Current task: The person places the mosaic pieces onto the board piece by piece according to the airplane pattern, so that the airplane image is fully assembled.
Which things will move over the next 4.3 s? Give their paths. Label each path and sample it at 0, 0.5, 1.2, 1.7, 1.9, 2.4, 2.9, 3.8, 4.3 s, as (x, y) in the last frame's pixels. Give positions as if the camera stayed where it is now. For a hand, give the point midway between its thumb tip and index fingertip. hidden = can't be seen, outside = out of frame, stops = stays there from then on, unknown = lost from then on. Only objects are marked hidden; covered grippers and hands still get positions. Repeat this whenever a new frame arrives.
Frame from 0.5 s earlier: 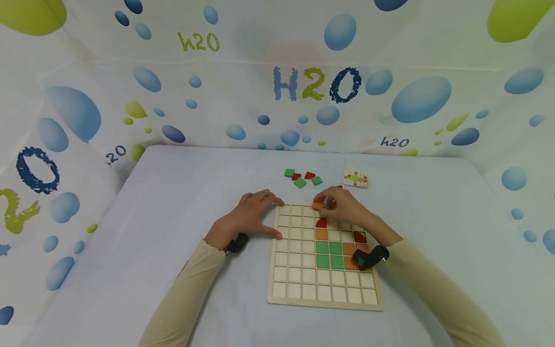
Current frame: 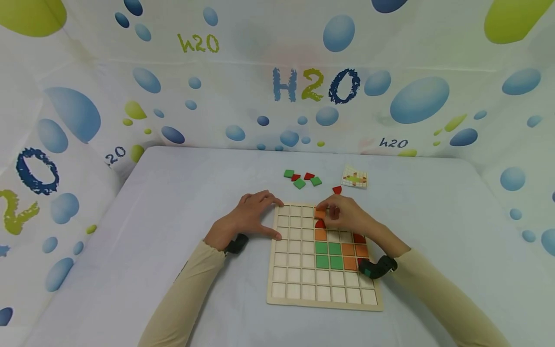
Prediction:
orange square tile: (320, 214) (323, 225) (325, 244) (325, 254) (324, 259) (325, 276) stops
right hand: (315, 214) (318, 225) (319, 244) (319, 254) (318, 260) (319, 276) (317, 281) (316, 272) (316, 254)

